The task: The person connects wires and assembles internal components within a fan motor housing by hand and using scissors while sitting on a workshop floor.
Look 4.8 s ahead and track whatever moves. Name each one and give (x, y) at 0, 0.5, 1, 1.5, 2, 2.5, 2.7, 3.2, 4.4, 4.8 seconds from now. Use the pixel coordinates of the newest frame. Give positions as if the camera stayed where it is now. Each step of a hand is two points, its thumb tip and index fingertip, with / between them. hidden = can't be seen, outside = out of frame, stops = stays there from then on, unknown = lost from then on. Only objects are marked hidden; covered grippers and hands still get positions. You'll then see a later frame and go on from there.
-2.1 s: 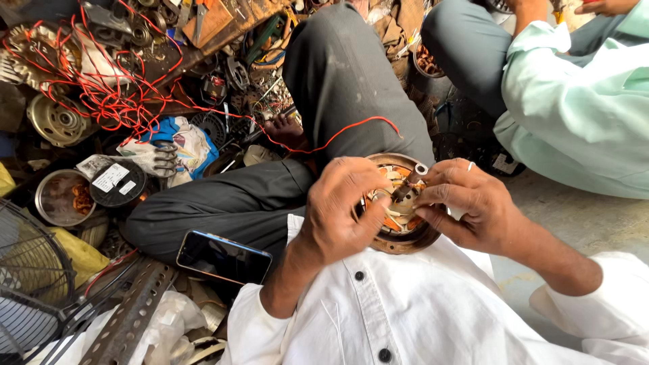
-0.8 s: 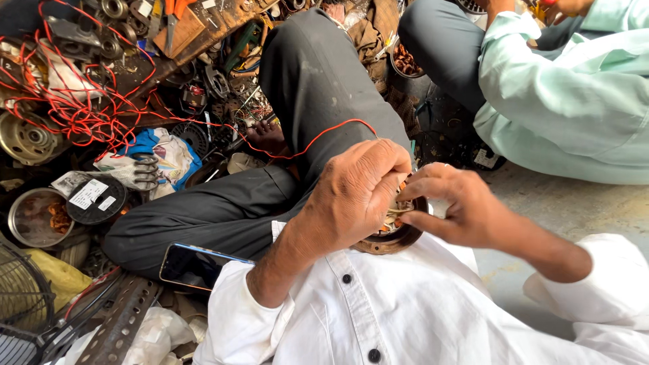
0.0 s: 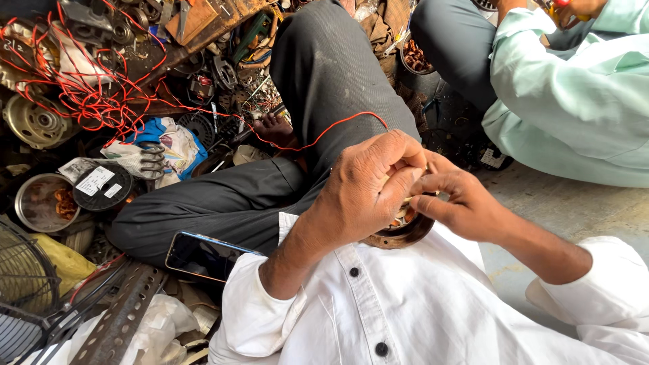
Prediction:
round fan motor housing with copper windings: (393, 203) (392, 203) (391, 205) (384, 192) (383, 197) (389, 198) stops
left hand: (415, 165)/(414, 162) (421, 163)/(417, 159) (416, 163)/(416, 161) (366, 199)/(373, 181) (371, 204)/(376, 179) (394, 199)/(395, 183) (395, 191)/(393, 185) (390, 180)/(400, 175) (412, 186)/(406, 178) (401, 180)/(400, 171)
right hand: (414, 205)/(403, 202) (411, 207)/(400, 206) (409, 210)/(397, 200) (400, 209)/(409, 189) (399, 216)/(400, 209) (407, 219)/(402, 214) (403, 222)/(406, 218) (407, 219)/(403, 215) (406, 203)/(405, 195) (409, 204)/(399, 191)

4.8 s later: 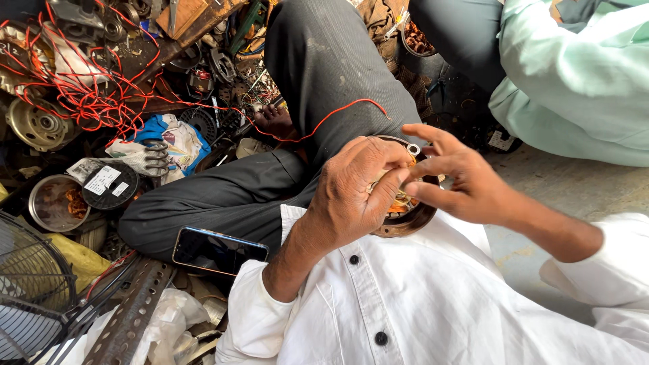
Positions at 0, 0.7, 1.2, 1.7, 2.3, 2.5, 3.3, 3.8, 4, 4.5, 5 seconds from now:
left hand: (402, 168)/(401, 159) (393, 184)/(391, 172) (397, 181)/(390, 181) (394, 177)/(388, 177) (374, 192)/(381, 184) (385, 194)/(387, 182) (382, 165)/(378, 158) (402, 177)/(401, 170) (403, 174)/(399, 159) (405, 183)/(411, 174) (414, 170)/(409, 164)
right hand: (413, 193)/(403, 180) (414, 190)/(407, 187) (408, 190)/(401, 181) (420, 188)/(411, 175) (405, 202)/(399, 185) (397, 209)/(390, 189) (405, 195)/(397, 187) (406, 196)/(399, 188) (407, 196)/(397, 187) (405, 198)/(392, 186) (407, 196)/(393, 179)

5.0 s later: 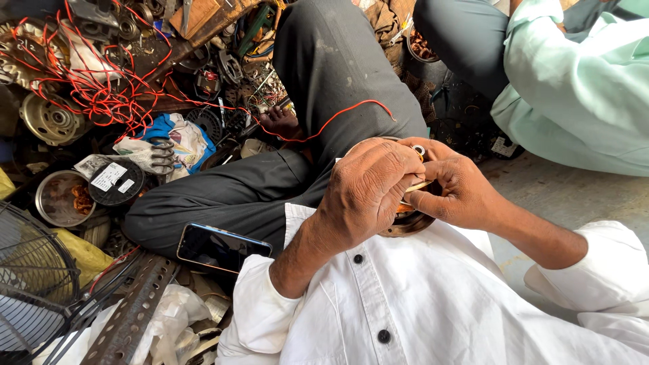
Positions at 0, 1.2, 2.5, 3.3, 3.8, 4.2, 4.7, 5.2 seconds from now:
left hand: (422, 174)/(417, 168) (390, 196)/(394, 185) (377, 186)/(384, 156) (383, 189)/(386, 148) (381, 201)/(385, 165) (390, 203)/(402, 194) (395, 218)/(402, 199) (395, 210)/(398, 204)
right hand: (410, 200)/(397, 183) (406, 192)/(415, 190) (411, 202)/(399, 192) (408, 218)/(413, 203) (412, 212)/(411, 201) (414, 215)/(413, 208) stops

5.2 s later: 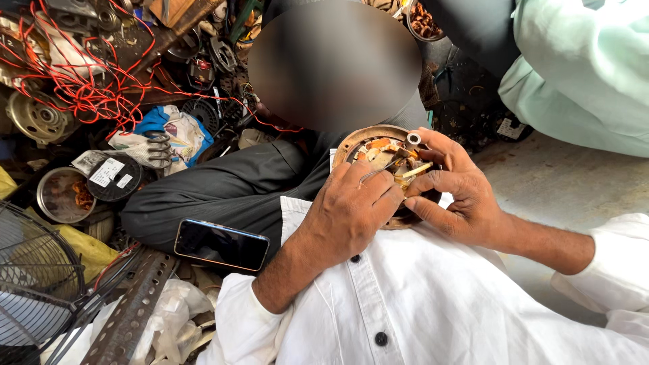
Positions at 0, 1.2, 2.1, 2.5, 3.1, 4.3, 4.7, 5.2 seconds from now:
left hand: (391, 201)/(394, 195) (373, 188)/(375, 178) (389, 155)/(385, 156) (391, 173)/(388, 168) (384, 170)/(382, 164) (397, 160)/(392, 155) (401, 156)/(394, 153) (407, 153)/(397, 151)
right hand: (411, 205)/(409, 197) (406, 204)/(413, 186) (405, 173)/(411, 162) (401, 179)/(400, 156) (407, 166)/(410, 151) (411, 154)/(421, 144) stops

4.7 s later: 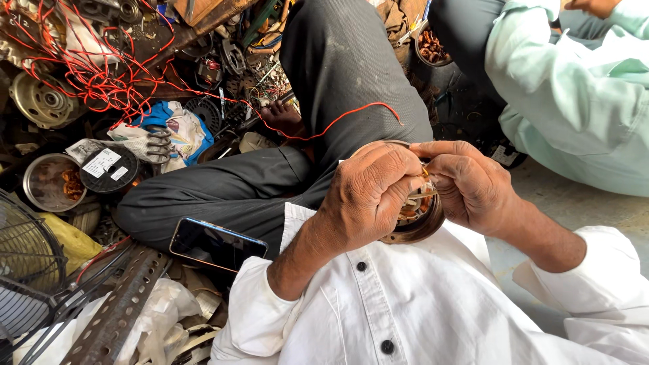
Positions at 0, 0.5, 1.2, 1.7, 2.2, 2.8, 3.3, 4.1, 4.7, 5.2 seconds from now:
left hand: (420, 174)/(414, 170) (426, 171)/(417, 168) (380, 206)/(381, 197) (387, 203)/(384, 194) (392, 182)/(396, 173) (412, 178)/(412, 167) (400, 177)/(403, 172) (397, 180)/(402, 162) (386, 194)/(400, 159) (397, 191)/(409, 156)
right hand: (424, 174)/(435, 167) (425, 174)/(437, 167) (402, 221)/(411, 205) (407, 210)/(415, 200) (417, 207)/(419, 205) (415, 207)/(418, 199) (413, 208)/(418, 201) (420, 184)/(434, 165) (421, 180)/(432, 177) (425, 181)/(434, 183)

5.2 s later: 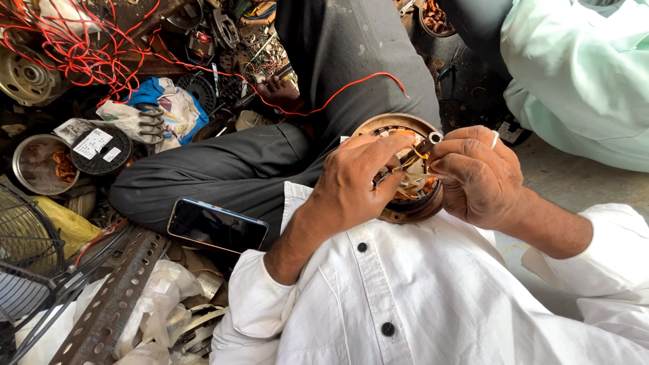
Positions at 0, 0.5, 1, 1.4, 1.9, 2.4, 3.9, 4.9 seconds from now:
thin black lead wire: (412, 161) (429, 144) (445, 141) (446, 137) (458, 152) (456, 155) (457, 155) (451, 166)
left hand: (400, 173)/(412, 135) (397, 167)/(400, 122) (390, 165)/(394, 121) (392, 173)/(391, 124) (397, 187)/(396, 178) (393, 183)/(390, 181) (405, 187)/(403, 181) (389, 171)/(391, 160)
right hand: (429, 161)/(439, 163) (438, 149)/(454, 144) (464, 120)/(469, 116) (467, 113)/(465, 119) (428, 200)/(432, 183) (424, 194)/(422, 171) (429, 177)/(427, 166) (409, 190)/(406, 176)

